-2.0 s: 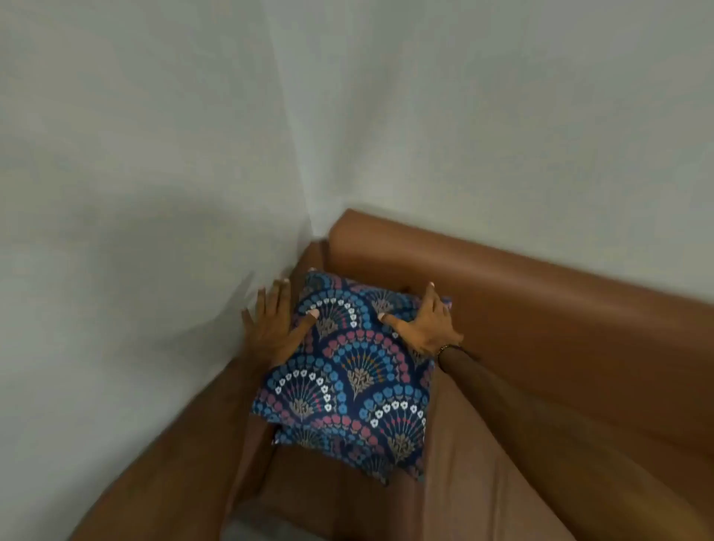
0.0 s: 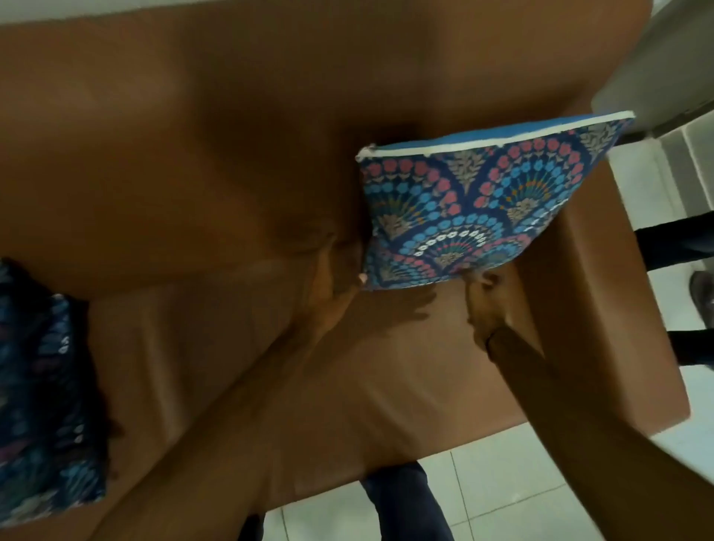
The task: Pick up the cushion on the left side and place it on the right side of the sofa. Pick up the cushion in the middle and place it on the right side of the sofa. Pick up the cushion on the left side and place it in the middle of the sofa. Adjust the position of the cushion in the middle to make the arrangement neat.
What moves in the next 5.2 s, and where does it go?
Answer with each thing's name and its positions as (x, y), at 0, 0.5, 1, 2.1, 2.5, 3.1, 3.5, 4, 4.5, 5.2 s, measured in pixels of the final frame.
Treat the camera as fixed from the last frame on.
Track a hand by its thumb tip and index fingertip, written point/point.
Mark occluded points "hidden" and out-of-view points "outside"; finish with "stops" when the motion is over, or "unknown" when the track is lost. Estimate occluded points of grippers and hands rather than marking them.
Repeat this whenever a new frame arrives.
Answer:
blue fan-patterned cushion: (474, 206) (474, 206) (474, 206) (474, 206) (474, 206) (474, 206) (474, 206) (474, 206) (474, 206) (452, 185)
blue fan-patterned cushion: (39, 396) outside (31, 332) (273, 240) (273, 240) (273, 240) (273, 240) (225, 241) (237, 240) (195, 252)

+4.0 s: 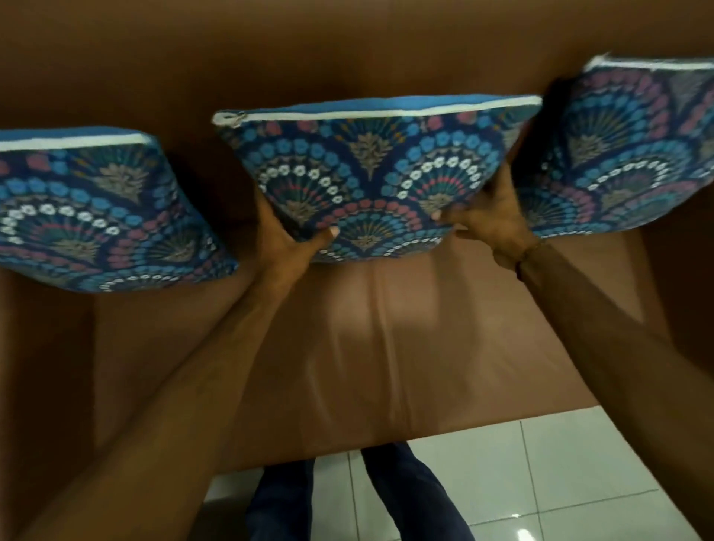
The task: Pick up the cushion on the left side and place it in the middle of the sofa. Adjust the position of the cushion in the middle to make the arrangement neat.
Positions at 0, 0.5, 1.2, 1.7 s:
blue fan-patterned cushion: (625, 151) (625, 151) (694, 138) (691, 136)
blue fan-patterned cushion: (374, 178) (387, 177) (354, 181) (354, 181)
left hand: (339, 226)/(266, 177) (354, 224)/(295, 194) (613, 180)/(551, 135) (622, 171)/(569, 134)
right hand: (436, 215)/(482, 160) (447, 217)/(489, 177) (695, 168)/outside (705, 157)/outside

